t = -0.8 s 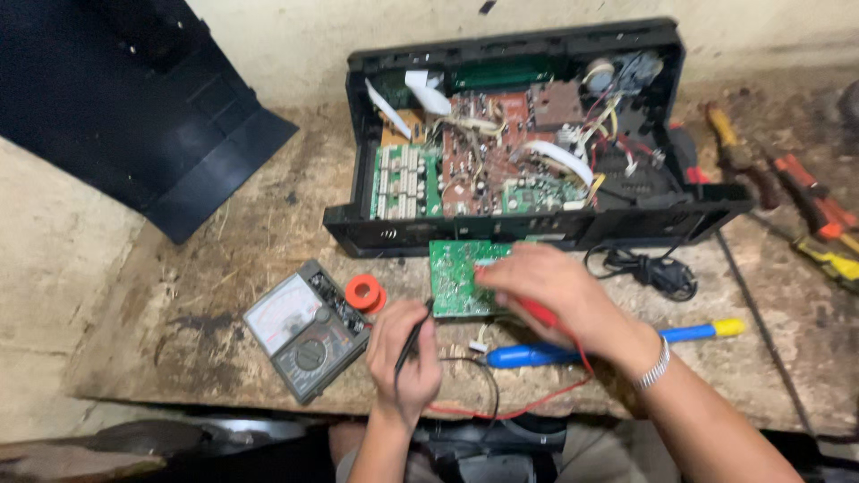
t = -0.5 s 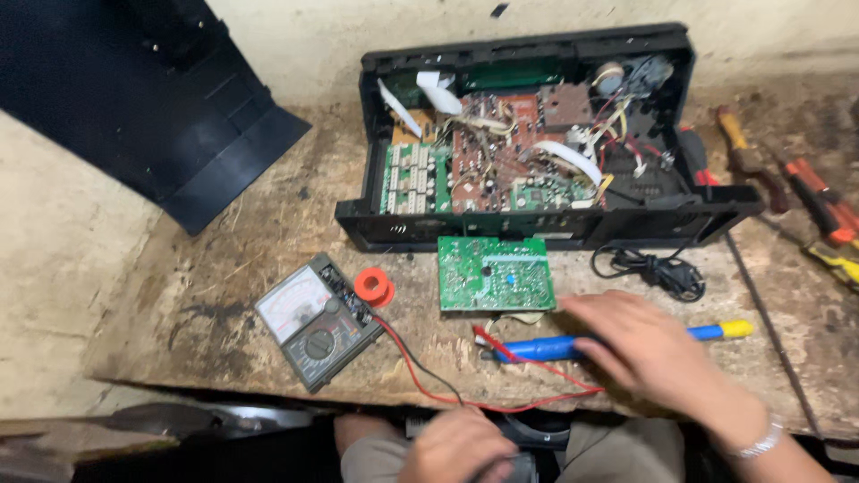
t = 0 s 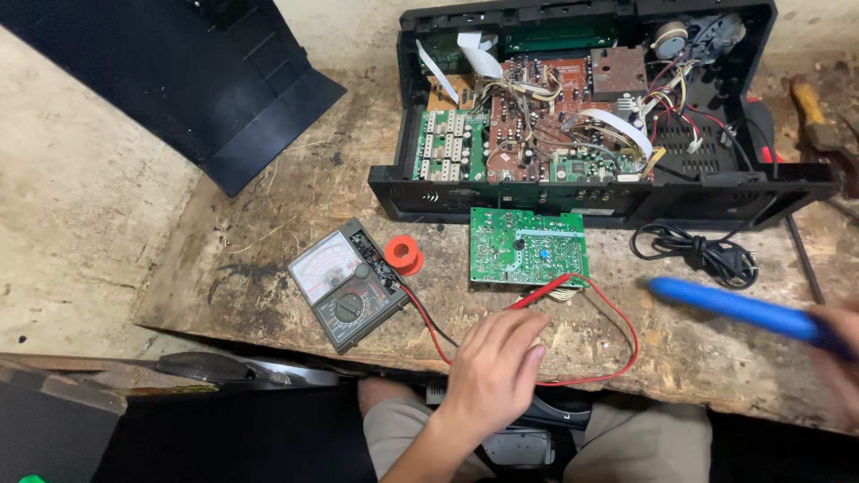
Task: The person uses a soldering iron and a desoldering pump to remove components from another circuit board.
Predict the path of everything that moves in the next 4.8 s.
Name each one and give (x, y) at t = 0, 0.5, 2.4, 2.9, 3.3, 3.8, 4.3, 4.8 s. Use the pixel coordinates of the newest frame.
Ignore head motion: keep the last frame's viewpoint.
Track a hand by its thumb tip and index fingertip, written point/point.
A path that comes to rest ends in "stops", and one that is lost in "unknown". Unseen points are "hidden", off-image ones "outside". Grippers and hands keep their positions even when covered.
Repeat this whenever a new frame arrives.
blue and yellow desoldering pump: (792, 322) (803, 361) (376, 262) (335, 141) (336, 153) (331, 194) (337, 219) (338, 220)
red multimeter probe: (540, 293) (558, 304) hidden hidden hidden hidden hidden hidden
left hand: (540, 345)/(547, 317) (540, 317)/(542, 300) (407, 267)/(411, 250) (299, 162)/(358, 117) (300, 178)/(355, 121) (303, 228)/(349, 163) (316, 259)/(351, 190) (317, 262)/(349, 192)
right hand: (766, 359)/(766, 317) (803, 387)/(809, 341) unknown

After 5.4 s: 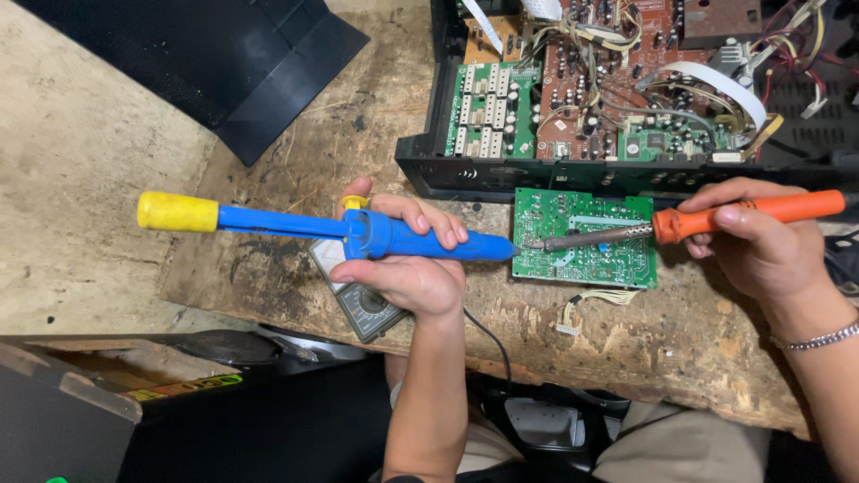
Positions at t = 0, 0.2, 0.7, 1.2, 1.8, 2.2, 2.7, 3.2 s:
blue and yellow desoldering pump: (358, 233) (360, 233) (360, 236) (370, 245) (415, 293) (536, 396) (545, 456) (652, 437)
orange-handled soldering iron: (685, 224) (683, 224) (683, 226) (682, 224) (684, 225) (776, 215) (648, 411) (773, 251)
left hand: (335, 282)/(372, 185) (339, 281)/(372, 184) (340, 283)/(371, 185) (357, 293)/(379, 192) (434, 342)/(432, 252) (542, 461)/(549, 369) (676, 466)/(672, 463) (626, 460)/(653, 382)
right hand: (717, 216)/(695, 207) (719, 215)/(692, 205) (716, 215)/(690, 205) (717, 214)/(692, 206) (718, 214)/(692, 208) (843, 244)/(802, 215) (723, 481)/(664, 449) (761, 322)/(780, 326)

